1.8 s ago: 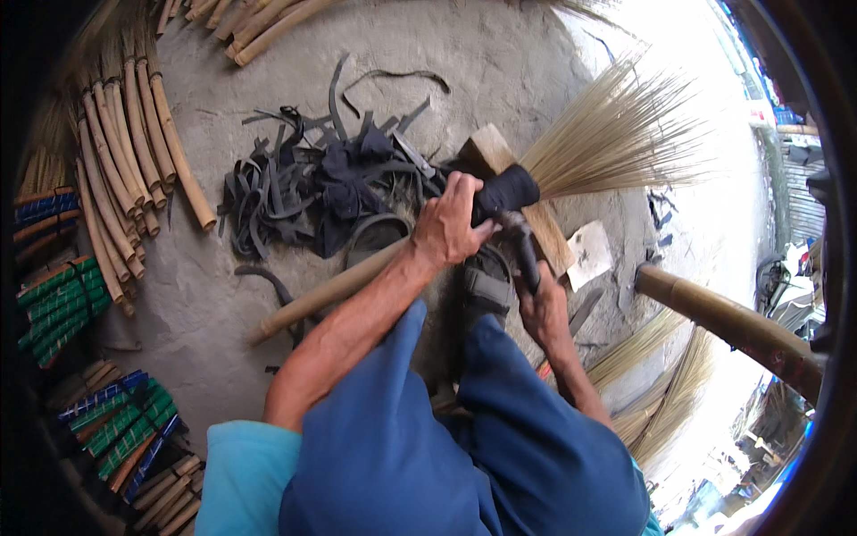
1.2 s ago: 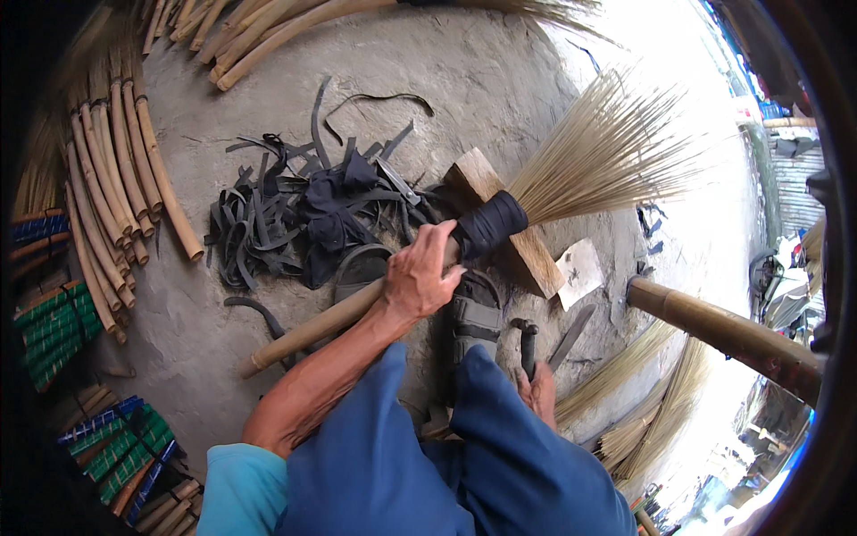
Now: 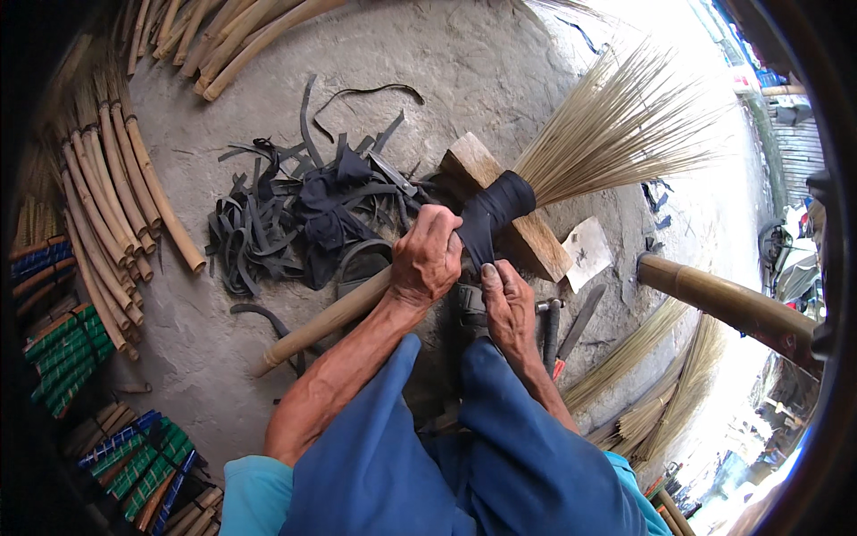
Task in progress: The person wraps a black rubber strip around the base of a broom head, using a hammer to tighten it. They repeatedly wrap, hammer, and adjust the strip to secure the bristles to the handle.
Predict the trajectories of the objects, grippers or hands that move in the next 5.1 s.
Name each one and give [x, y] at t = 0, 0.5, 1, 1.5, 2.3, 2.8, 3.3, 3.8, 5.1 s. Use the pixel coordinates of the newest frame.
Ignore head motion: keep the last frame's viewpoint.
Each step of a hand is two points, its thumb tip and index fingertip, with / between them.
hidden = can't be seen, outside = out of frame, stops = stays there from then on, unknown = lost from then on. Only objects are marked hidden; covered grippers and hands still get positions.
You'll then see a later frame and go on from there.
straw broom with bamboo handle: [503, 201] [504, 200] [495, 191] [496, 194] [497, 215] [484, 187] [501, 216] [499, 211] [503, 201]
black rubber binding strip: [482, 228] [483, 229] [472, 224] [474, 224] [475, 234] [465, 203] [478, 233] [476, 230] [486, 211]
left hand: [451, 233]/[456, 217] [463, 249]/[454, 211] [453, 236]/[439, 209] [458, 238]/[459, 223] [449, 255]/[441, 223] [449, 234]/[436, 195] [466, 260]/[448, 228] [456, 247]/[458, 239] [470, 222]/[450, 211]
right hand: [485, 269]/[485, 281] [494, 279]/[494, 296] [486, 260]/[489, 287] [487, 266]/[488, 282] [488, 259]/[494, 275] [465, 223]/[478, 242] [484, 250]/[492, 269] [490, 254]/[492, 258] [476, 232]/[479, 253]

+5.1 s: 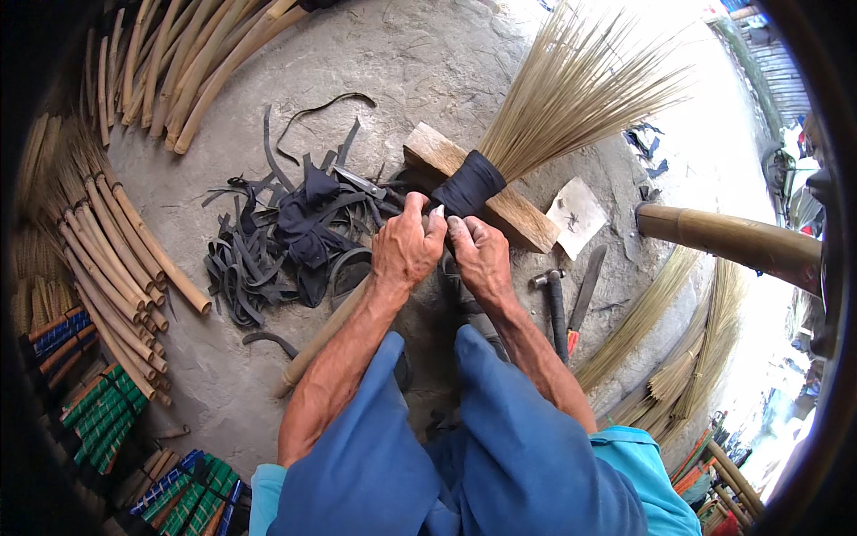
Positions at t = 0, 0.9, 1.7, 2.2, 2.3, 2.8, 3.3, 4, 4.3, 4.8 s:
straw broom with bamboo handle: [471, 184] [466, 181] [466, 181] [467, 181] [461, 175] [450, 174] [476, 193] [466, 175] stops
black rubber binding strip: [457, 197] [450, 197] [450, 198] [452, 208] [446, 198] [432, 201] [452, 217] [451, 193] stops
left hand: [441, 212]/[423, 205] [446, 214]/[421, 198] [446, 216]/[421, 196] [442, 207]/[425, 197] [432, 196]/[420, 192] [397, 187]/[400, 213] [424, 209]/[426, 252] [434, 201]/[420, 210] [440, 208]/[420, 203] [438, 208]/[414, 202]
right hand: [451, 220]/[460, 240] [445, 227]/[440, 233] [453, 231]/[455, 232] [477, 236]/[477, 241] [460, 222]/[461, 227] [444, 220]/[452, 229] [454, 241]/[466, 254] [446, 218]/[456, 230] [451, 213]/[447, 232] [437, 233]/[435, 242]

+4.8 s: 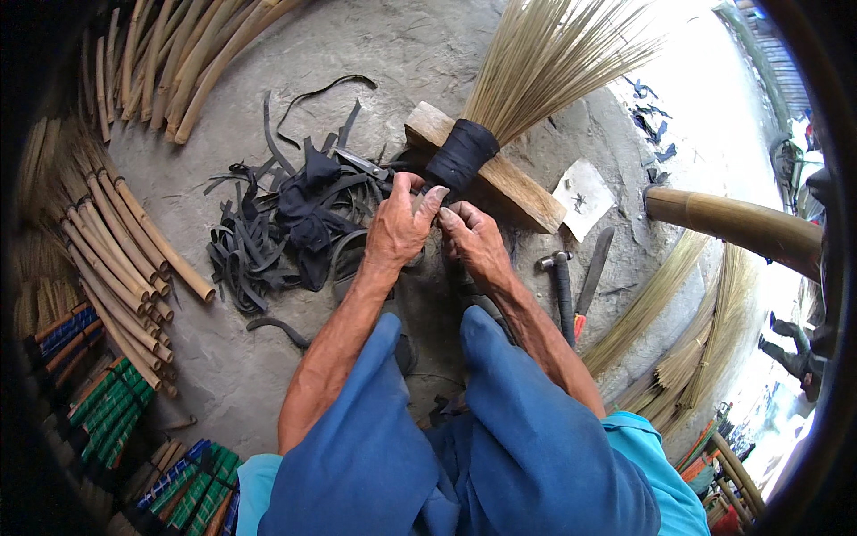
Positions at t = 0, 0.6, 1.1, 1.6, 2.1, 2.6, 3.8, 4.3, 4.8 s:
straw broom with bamboo handle: [462, 154] [438, 154] [482, 170] [479, 167] [478, 167] [457, 162] [476, 156] stops
black rubber binding strip: [449, 172] [428, 170] [469, 184] [465, 183] [464, 182] [445, 175] [463, 169] stops
left hand: [440, 188]/[416, 183] [403, 175]/[396, 176] [447, 193]/[436, 198] [451, 196]/[430, 186] [449, 194]/[425, 185] [425, 182]/[414, 179] [452, 182]/[426, 176] stops
right hand: [440, 213]/[438, 223] [433, 200]/[439, 209] [453, 212]/[458, 220] [471, 207]/[462, 224] [460, 212]/[457, 227] [439, 201]/[444, 211] [585, 217]/[587, 215] [569, 215]/[575, 212] [588, 215]/[590, 213]

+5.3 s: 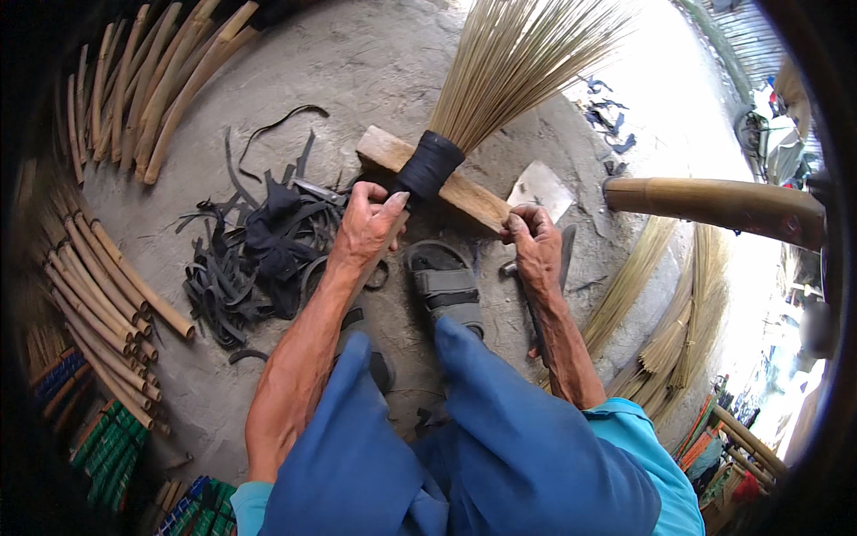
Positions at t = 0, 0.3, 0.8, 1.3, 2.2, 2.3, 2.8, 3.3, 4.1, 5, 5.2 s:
small nail: [508, 222] [431, 212] [416, 207] [414, 206] [416, 205] [418, 205] [421, 212] hidden hidden hidden hidden
left hand: [404, 195]/[385, 196] [403, 193]/[384, 195] [407, 194]/[385, 195] [409, 195]/[385, 194] [412, 197]/[383, 193] [413, 198]/[384, 193] [415, 219]/[413, 202] [410, 219]/[408, 201] [405, 219]/[406, 201] [409, 213]/[406, 207] [410, 213]/[405, 206]
right hand: [512, 215]/[509, 213] [438, 211]/[441, 213] [420, 207]/[426, 210] [420, 207]/[427, 210] [421, 209]/[429, 215] [423, 210]/[430, 218] [429, 213]/[439, 222] [424, 219]/[431, 215] [412, 222]/[422, 213] [519, 315]/[536, 297] [521, 322]/[534, 310]

